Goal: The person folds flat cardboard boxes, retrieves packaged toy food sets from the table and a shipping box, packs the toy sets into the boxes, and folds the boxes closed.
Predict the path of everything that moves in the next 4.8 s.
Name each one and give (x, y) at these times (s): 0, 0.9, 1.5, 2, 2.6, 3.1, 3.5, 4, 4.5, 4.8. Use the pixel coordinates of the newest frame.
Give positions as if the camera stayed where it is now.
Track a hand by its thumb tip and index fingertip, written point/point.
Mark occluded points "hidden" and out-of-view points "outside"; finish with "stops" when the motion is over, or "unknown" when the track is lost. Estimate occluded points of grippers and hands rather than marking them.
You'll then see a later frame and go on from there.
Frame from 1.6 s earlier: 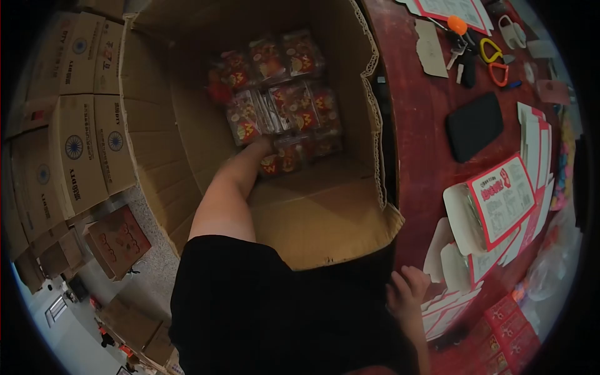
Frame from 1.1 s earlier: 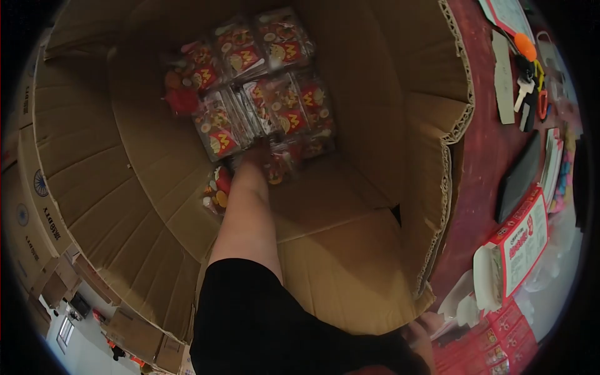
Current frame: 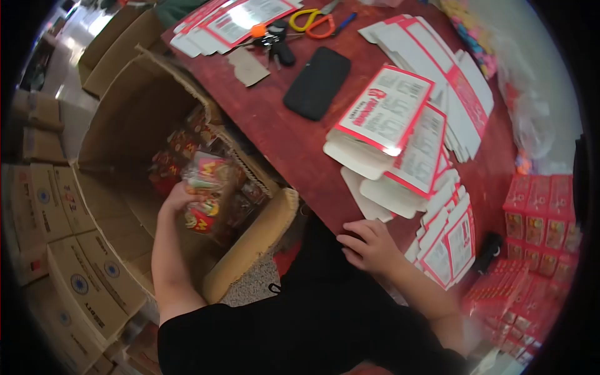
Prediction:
bunch of clear toy food packs: (206, 192) (502, 204) (494, 198) (489, 199) stops
bunch of clear toy food packs: (196, 194) (196, 194) (196, 194) (196, 194) (202, 194) (204, 194) (207, 186) (195, 193) (133, 173) (203, 200)
left hand: (203, 200)/(204, 188) (512, 224)/(523, 197) (509, 200)/(528, 178) (369, 43)/(366, 16) (192, 194)/(188, 201) (205, 196)/(211, 201) (212, 186)/(214, 191) (191, 205)/(200, 202) (139, 181)/(152, 149) (313, 242)/(328, 142)
right hand: (349, 248)/(342, 238) (444, 289)/(448, 285) (448, 291)/(454, 286) (405, 280)/(403, 274) (360, 263)/(349, 253) (386, 279)/(376, 268) (382, 275)/(372, 267) (359, 262)/(348, 254) (364, 267)/(359, 259) (418, 291)/(432, 281)

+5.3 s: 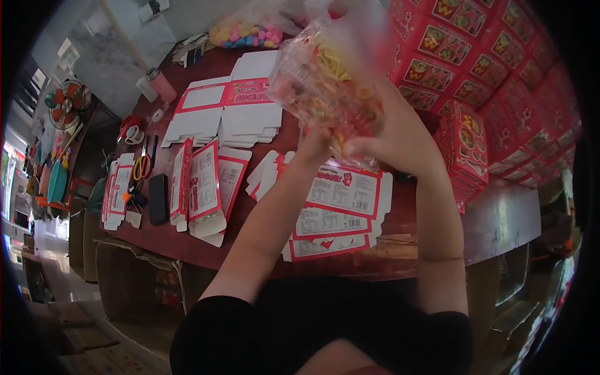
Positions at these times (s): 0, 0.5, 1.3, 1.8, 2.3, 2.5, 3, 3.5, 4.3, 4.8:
bunch of clear toy food packs: (328, 92) (336, 108) (349, 125) hidden hidden hidden hidden hidden hidden hidden
left hand: (326, 111)/(348, 92) (349, 122)/(360, 130) (336, 178)/(347, 158) (422, 278)/(439, 268) (439, 324)/(442, 324) (440, 334)/(442, 334) (448, 332)/(448, 331) (451, 328)/(451, 327) (454, 323)/(453, 323) (454, 325)/(452, 324)
right hand: (342, 153)/(363, 67) (349, 123)/(335, 88) (413, 224)/(422, 206) (433, 259)/(443, 252) (430, 253)/(440, 248) (435, 260)/(442, 254) (443, 270)/(446, 268) (435, 256)/(440, 252) stops

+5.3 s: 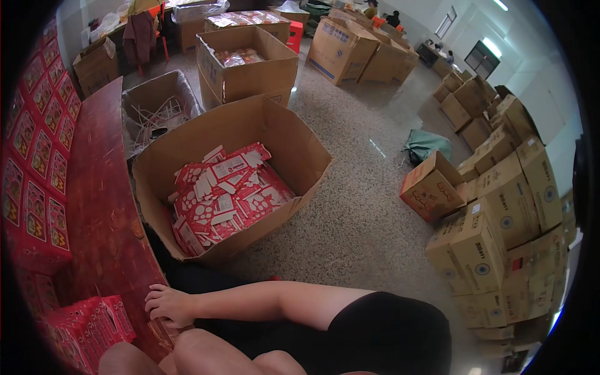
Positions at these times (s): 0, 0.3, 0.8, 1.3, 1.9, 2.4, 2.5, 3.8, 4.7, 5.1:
left hand: (211, 310)/(213, 295) (208, 312)/(211, 296) outside outside outside outside outside outside outside outside
right hand: (166, 323)/(158, 319) (164, 322)/(156, 319) (166, 323)/(155, 317) outside outside outside outside outside unknown

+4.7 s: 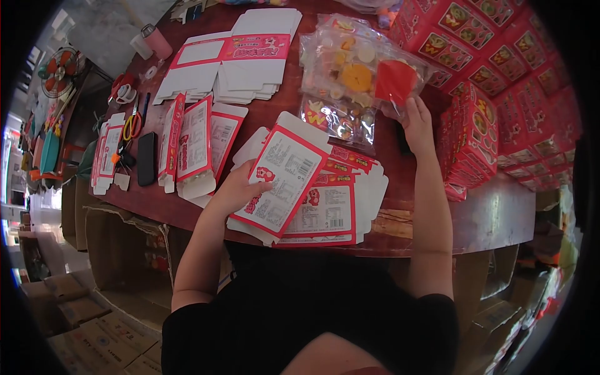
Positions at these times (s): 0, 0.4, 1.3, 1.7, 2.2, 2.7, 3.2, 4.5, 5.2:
red and white cardboard toy box: (279, 180) (305, 177) (308, 190) (292, 179) (231, 106) stops
clear toy food pack: (370, 77) (370, 113) (364, 128) (351, 123) hidden hidden hidden hidden hidden
red and white cardboard toy box: (323, 206) (323, 206) (323, 206) (323, 206) (316, 205) (316, 218) (327, 196) (325, 198) (330, 193)
clear toy food pack: hidden hidden (351, 83) (351, 83) (351, 83) (351, 83) (351, 83) (408, 161) (402, 141)
left hand: (269, 187)/(263, 166) (293, 186)/(282, 157) (288, 181)/(288, 170) (271, 165)/(271, 155) (306, 207)/(309, 168) (330, 197)/(326, 198) (316, 207)/(314, 177) (308, 206)/(306, 174) (311, 188)/(311, 173)
right hand: (409, 98)/(396, 90) (424, 139)/(404, 120) (393, 129)/(392, 108) (365, 157)/(345, 143) (359, 198)/(362, 187) (347, 200)/(346, 194) (358, 172)/(357, 170) (458, 190)/(434, 168) (404, 158)/(416, 133)

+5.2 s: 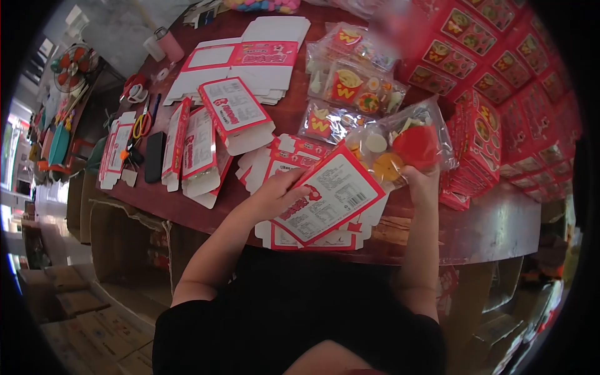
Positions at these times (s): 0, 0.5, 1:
red and white cardboard toy box: (328, 195) (314, 174) (213, 117)
left hand: (310, 190)/(311, 176) (291, 167)/(290, 148) (289, 182)/(294, 131)
right hand: (404, 163)/(416, 138) (411, 162)/(387, 148) (376, 187)/(375, 176)

